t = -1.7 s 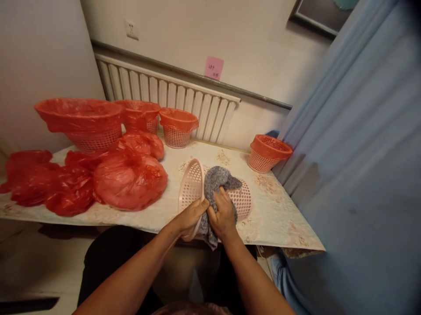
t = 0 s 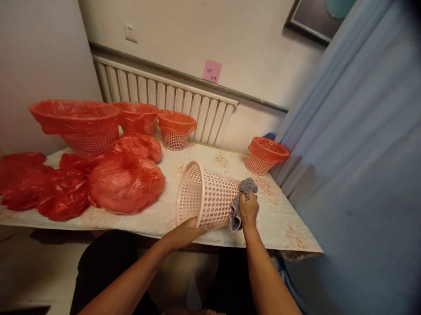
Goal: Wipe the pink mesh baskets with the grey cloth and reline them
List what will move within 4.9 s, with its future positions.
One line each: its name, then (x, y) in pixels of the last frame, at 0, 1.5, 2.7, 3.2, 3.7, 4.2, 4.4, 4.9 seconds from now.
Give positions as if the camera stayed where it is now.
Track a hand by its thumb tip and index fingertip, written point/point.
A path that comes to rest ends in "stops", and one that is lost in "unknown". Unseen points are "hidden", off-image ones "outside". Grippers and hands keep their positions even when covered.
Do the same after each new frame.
grey cloth: (242, 198) (232, 208) (243, 202) (223, 203) (237, 199) (228, 208) (217, 199) (242, 203)
left hand: (211, 225)/(219, 219) (208, 198)/(218, 202) (210, 193)/(219, 197) (208, 190)/(217, 194) (212, 197)/(219, 194) (209, 195)/(216, 197) (210, 199)/(216, 199) (211, 205)/(218, 202)
right hand: (245, 194)/(243, 193) (228, 215)/(228, 207) (245, 198)/(242, 199) (215, 217)/(214, 206) (239, 198)/(236, 193) (222, 218)/(220, 208) (210, 213)/(208, 202) (246, 198)/(243, 197)

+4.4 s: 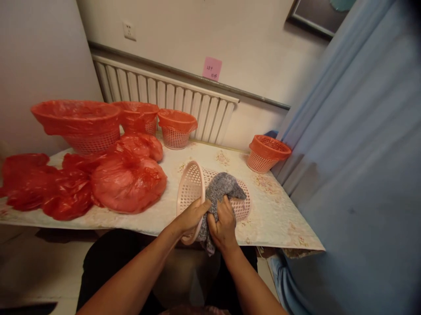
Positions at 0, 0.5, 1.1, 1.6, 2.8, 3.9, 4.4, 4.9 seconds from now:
grey cloth: (219, 198) (244, 202) (215, 191) (243, 197) (246, 199) (223, 193) (245, 204) (223, 189)
left hand: (212, 199)/(218, 198) (213, 204)/(220, 201) (213, 211)/(217, 211) (212, 222)/(219, 213) (215, 198)/(218, 192) (219, 190)/(221, 184) (218, 192)/(222, 188) (218, 203)/(221, 199)
right hand: (212, 212)/(210, 201) (247, 197)/(245, 196) (211, 204)/(207, 196) (246, 191)/(243, 192) (249, 193)/(246, 194) (223, 196)/(217, 192) (242, 206)/(240, 203) (223, 192)/(219, 188)

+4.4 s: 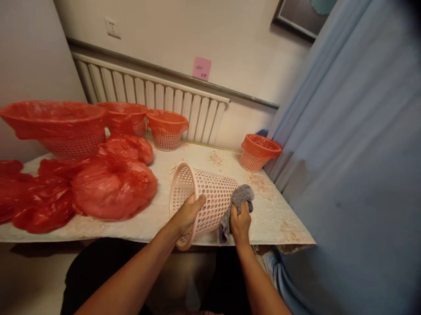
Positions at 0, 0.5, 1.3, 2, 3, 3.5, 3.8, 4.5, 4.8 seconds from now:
grey cloth: (237, 205) (214, 190) (207, 191) (236, 201) (235, 206) (208, 190) (214, 192) (240, 203) (227, 206)
left hand: (208, 195)/(212, 190) (208, 206)/(212, 201) unknown
right hand: (234, 207)/(232, 203) (214, 193)/(210, 190) (205, 205)/(199, 198) (237, 198)/(235, 197) (236, 203)/(235, 201) (208, 198)/(202, 196) (215, 192)/(211, 193) (243, 198)/(241, 199) (224, 213)/(222, 206)

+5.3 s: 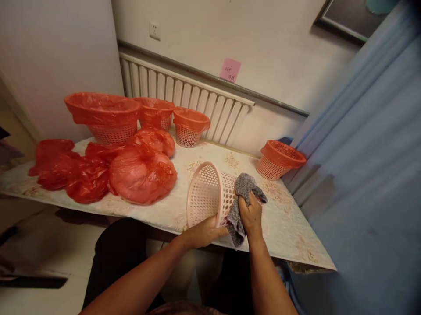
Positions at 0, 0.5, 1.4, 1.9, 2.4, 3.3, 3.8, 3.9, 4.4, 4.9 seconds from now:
grey cloth: (242, 196) (249, 200) (232, 192) (255, 205) (229, 189) (252, 204) (226, 194) (229, 190) (252, 209) (226, 188)
left hand: (234, 231)/(240, 218) (238, 198)/(239, 191) (232, 212)/(236, 202) (230, 213)/(237, 203) (224, 218)/(228, 213) (222, 190)/(230, 191) (222, 201)/(228, 202) (224, 205)/(228, 204) (224, 218)/(232, 211) (220, 226)/(226, 221)
right hand: (242, 196)/(238, 192) (250, 204)/(246, 198) (228, 203)/(223, 194) (258, 203)/(256, 201) (223, 201)/(220, 192) (255, 200)/(253, 200) (219, 206)/(216, 196) (227, 197)/(222, 191) (254, 208)/(252, 206) (225, 199)/(219, 191)

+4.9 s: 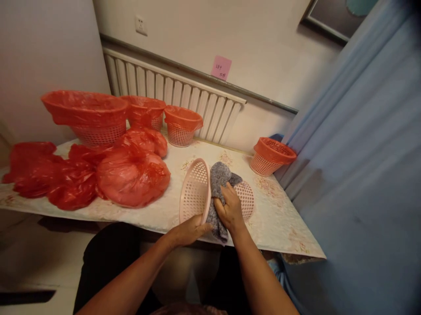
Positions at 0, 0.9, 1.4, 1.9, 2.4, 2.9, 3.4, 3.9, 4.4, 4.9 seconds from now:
unlined pink mesh basket: (211, 196) (215, 199) (215, 202) (225, 210) (231, 213) (218, 202) (218, 199) (217, 199) (216, 204) (215, 205)
grey cloth: (220, 186) (249, 210) (237, 205) (249, 194) (234, 185) (233, 186) (251, 196) (243, 218) (232, 186) (228, 185)
left hand: (215, 225)/(221, 220) (226, 220)/(228, 207) (229, 246)/(234, 237) (215, 206)/(216, 202) (209, 202)/(211, 201) (206, 206)/(201, 212) (201, 208)/(196, 216) (188, 216)/(182, 223) (206, 202)/(206, 194) (201, 198)/(206, 198)
right hand: (219, 198)/(212, 191) (253, 207)/(251, 205) (237, 210)/(238, 189) (258, 206)/(245, 192) (220, 197)/(214, 193) (234, 195)/(229, 191) (254, 203)/(255, 195) (252, 206)/(256, 204) (233, 194)/(228, 188) (229, 195)/(223, 191)

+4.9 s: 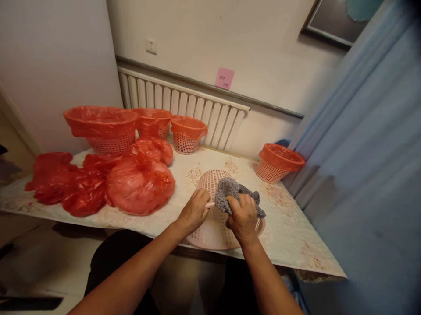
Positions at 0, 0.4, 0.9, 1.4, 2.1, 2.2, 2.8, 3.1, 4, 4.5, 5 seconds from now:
unlined pink mesh basket: (219, 214) (218, 214) (221, 215) (221, 215) (211, 207) (211, 207) (215, 207) (218, 207) (219, 191) (214, 199) (216, 198)
grey cloth: (232, 193) (228, 195) (231, 197) (231, 197) (226, 193) (227, 193) (244, 201) (250, 206) (250, 182) (233, 184) (247, 195)
left hand: (204, 206)/(210, 206) (200, 207)/(205, 207) (202, 208)/(207, 208) (202, 208)/(207, 209) (199, 206)/(204, 204) (200, 208)/(205, 205) (202, 210)/(209, 208) (201, 210)/(207, 208) (194, 201)/(191, 189) (202, 194)/(216, 182) (203, 197)/(216, 186)
right hand: (232, 203)/(227, 199) (226, 205)/(220, 203) (228, 207)/(223, 205) (227, 207)/(223, 206) (223, 202)/(219, 199) (225, 204)/(221, 200) (247, 213)/(243, 205) (252, 217)/(251, 209) (253, 192)/(249, 185) (237, 194)/(230, 187) (250, 202)/(249, 195)

